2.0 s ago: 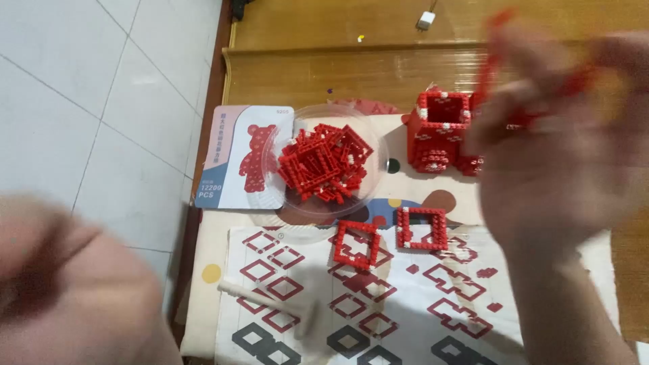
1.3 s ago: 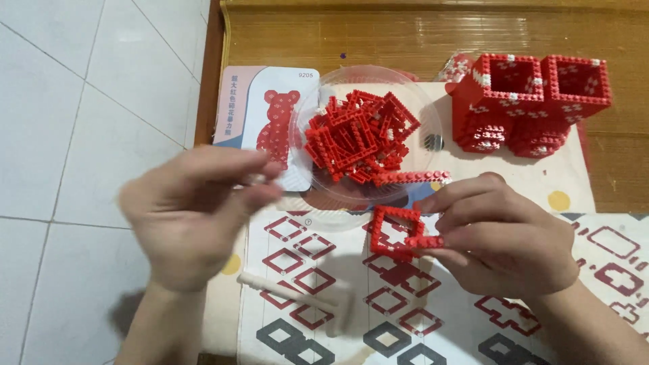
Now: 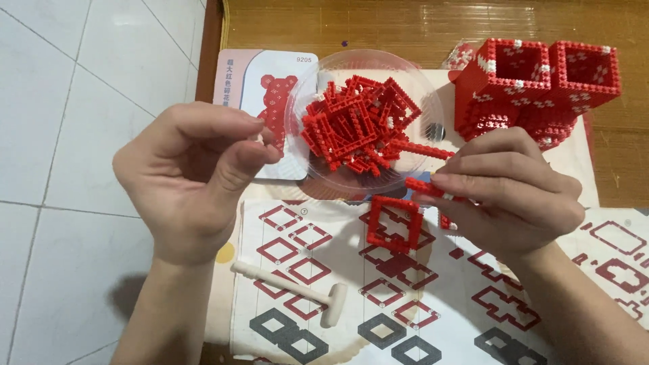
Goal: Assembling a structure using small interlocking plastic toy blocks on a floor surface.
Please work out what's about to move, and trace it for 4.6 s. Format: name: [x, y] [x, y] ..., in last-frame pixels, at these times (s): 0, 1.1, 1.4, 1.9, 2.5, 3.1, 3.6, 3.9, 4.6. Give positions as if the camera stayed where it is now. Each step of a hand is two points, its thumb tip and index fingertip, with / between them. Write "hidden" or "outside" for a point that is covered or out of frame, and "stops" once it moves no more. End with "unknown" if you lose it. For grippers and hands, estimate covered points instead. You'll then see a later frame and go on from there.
U-shaped red and white block frame: [431, 170] [391, 186] [382, 183] [373, 192] [387, 213] [398, 194] [445, 151] [455, 145] [477, 149]
tiny white block: [261, 139] hidden hidden hidden hidden hidden [332, 190] [335, 219] [313, 176]
left hand: [265, 141]/[252, 130] [357, 200]/[364, 182] [353, 206]/[354, 209] [340, 200]/[338, 208] [354, 224]/[348, 231] [358, 211]/[360, 211] [340, 204]/[325, 177] [340, 225]/[332, 213] [310, 177]/[314, 157]
right hand: [419, 191]/[439, 176] [435, 199]/[462, 187] [415, 194]/[446, 197] [379, 269]/[401, 167] [410, 276]/[402, 184] [412, 220]/[400, 188] [442, 198]/[430, 178] [447, 196]/[437, 168] [438, 182]/[448, 169]

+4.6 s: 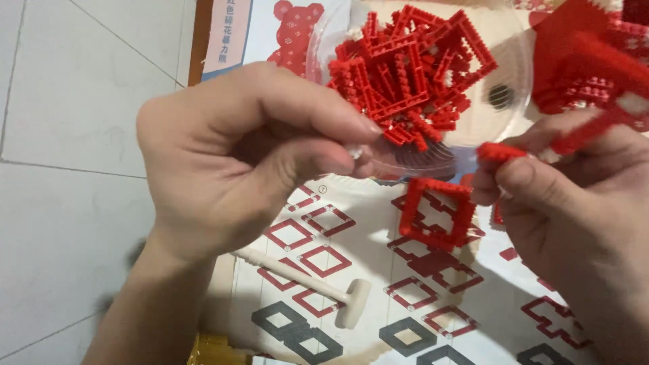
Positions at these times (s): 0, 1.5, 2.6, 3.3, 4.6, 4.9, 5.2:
U-shaped red and white block frame: [578, 127] outside outside outside outside outside outside
tiny white block: [356, 154] hidden hidden hidden hidden [606, 179] [612, 187]
left hand: [353, 155]/[358, 124] outside outside [609, 161]/[628, 125] [606, 192]/[628, 166] [614, 178]/[613, 160] [617, 189]/[616, 160]
right hand: [508, 168]/[524, 151] [582, 301]/outside [637, 280]/outside [595, 164]/outside outside [645, 215]/outside [632, 219]/outside

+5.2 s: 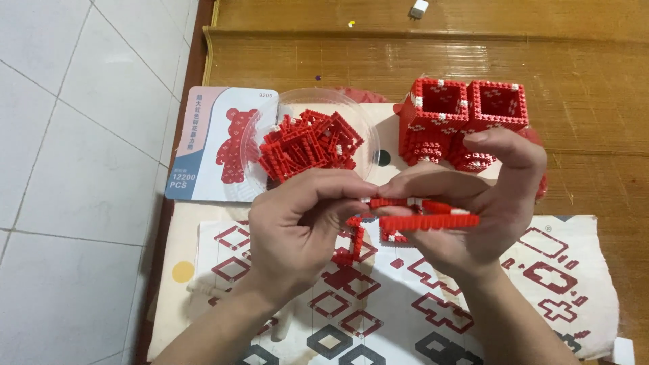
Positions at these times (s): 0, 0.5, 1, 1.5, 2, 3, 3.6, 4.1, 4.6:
U-shaped red and white block frame: [426, 215] [429, 221] [427, 228] [429, 234] [439, 227] [456, 198] [440, 194] [415, 172] [436, 127]
tiny white block: [365, 201] [367, 209] [369, 206] [369, 210] [374, 217] [386, 232] [373, 215] [359, 182] [379, 141]
left hand: [362, 201]/[368, 188] [362, 207]/[367, 198] [365, 205]/[371, 194] [360, 204]/[369, 201] [363, 213]/[370, 205] [378, 229]/[392, 222] [368, 217]/[377, 208] [367, 193]/[362, 180] [287, 156]/[304, 157]
right hand: [384, 217]/[471, 148] [388, 230]/[468, 173] [386, 229]/[466, 189] [388, 222]/[464, 190] [391, 230]/[454, 174] [400, 248]/[474, 157] [381, 226]/[462, 154] [386, 194]/[435, 117] [407, 158]/[442, 96]

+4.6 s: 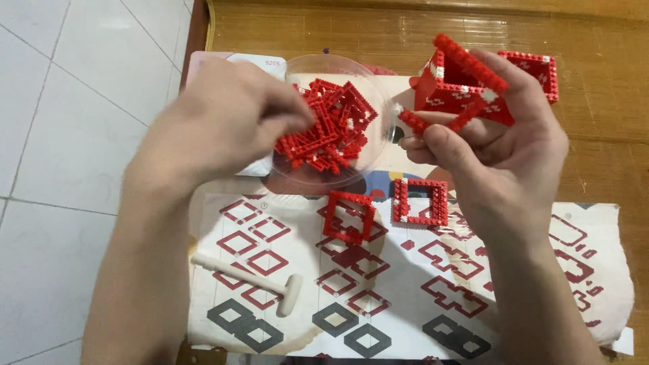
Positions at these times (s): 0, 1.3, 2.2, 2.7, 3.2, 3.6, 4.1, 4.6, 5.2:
U-shaped red and white block frame: [464, 93] [398, 114] [417, 120] [445, 133] [435, 141] [412, 144] [412, 151] [415, 161] [389, 159]
tiny white block: [399, 109] [369, 133] [371, 142] [422, 159] [428, 153] [398, 122] [398, 131] [402, 135] [378, 138]
left hand: [296, 125]/[314, 127] [292, 162]/[321, 171] [303, 158]/[318, 158] [314, 164]/[318, 162] [308, 147]/[333, 148] [353, 125]/[363, 116] [373, 144]/[378, 130] [377, 144]/[378, 127] [363, 140]/[375, 120]
right hand: [429, 128]/[473, 58] [383, 150]/[411, 79] [393, 158]/[440, 92] [455, 148]/[460, 115] [459, 135]/[446, 120] [431, 124]/[415, 140] [425, 142]/[413, 150] [425, 140]/[409, 162] [419, 145]/[387, 145]

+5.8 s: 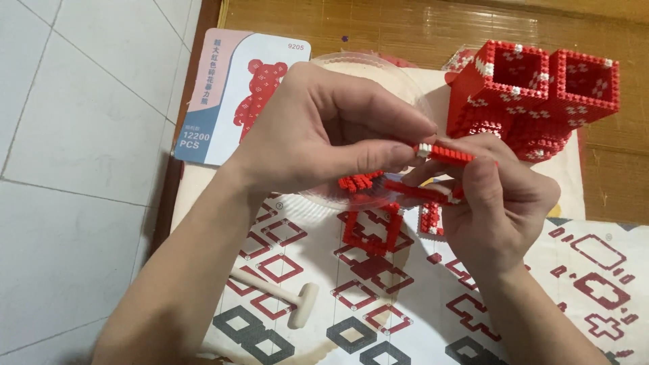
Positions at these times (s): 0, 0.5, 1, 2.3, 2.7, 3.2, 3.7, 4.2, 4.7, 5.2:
U-shaped red and white block frame: [436, 172] [423, 154] [486, 109] [503, 131] [501, 131] [481, 132] [462, 144] [483, 141] [474, 145] [465, 142]
tiny white block: [423, 150] [409, 132] [512, 113] [469, 140] [463, 139] [437, 136] [409, 151] [427, 143] [422, 147] [411, 152]
short red block: hidden hidden hidden hidden hidden hidden hidden [358, 84] [323, 48] [297, 45]
left hand: [410, 156]/[428, 128] [395, 134]/[410, 114] [305, 79]/[315, 60] [363, 137]/[354, 145] [363, 126]/[348, 132] [356, 160]/[355, 148] [345, 111]/[362, 94] [366, 104]/[363, 88] [335, 65]/[336, 53] [294, 49]/[314, 57]
right hand: [477, 158]/[435, 149] [436, 159]/[428, 134] [488, 137]/[483, 123] [454, 148]/[527, 85] [451, 147]/[522, 84] [430, 143]/[503, 93] [411, 156]/[477, 104] [431, 146]/[501, 96] [429, 149]/[489, 97] [412, 163]/[469, 108]

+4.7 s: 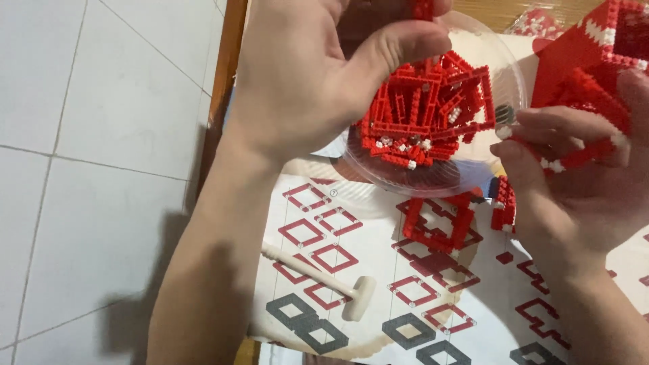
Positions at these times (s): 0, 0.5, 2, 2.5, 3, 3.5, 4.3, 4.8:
U-shaped red and white block frame: [578, 132] [567, 128] [459, 194] [443, 187] [431, 188] [447, 187] [458, 147] [452, 156]
tiny white block: [504, 132] [489, 138] [398, 205] [387, 203] [383, 209] [391, 195] [429, 197] [442, 203]
short red block: [423, 9] [384, 5] hidden hidden hidden hidden hidden hidden
left hand: [441, 32]/[437, 15] [381, 11]/[403, 22] [436, 152]/[434, 142] [385, 116]/[396, 111] [369, 124]/[391, 122] [448, 165]/[446, 152] [413, 136]/[445, 103] [425, 145]/[446, 123]
right hand: [509, 134]/[618, 71] [486, 150]/[582, 86] [418, 216]/[540, 151] [417, 211]/[542, 158] [427, 218]/[571, 170] [421, 204]/[593, 162] [506, 168]/[488, 152] [502, 161]/[487, 157]

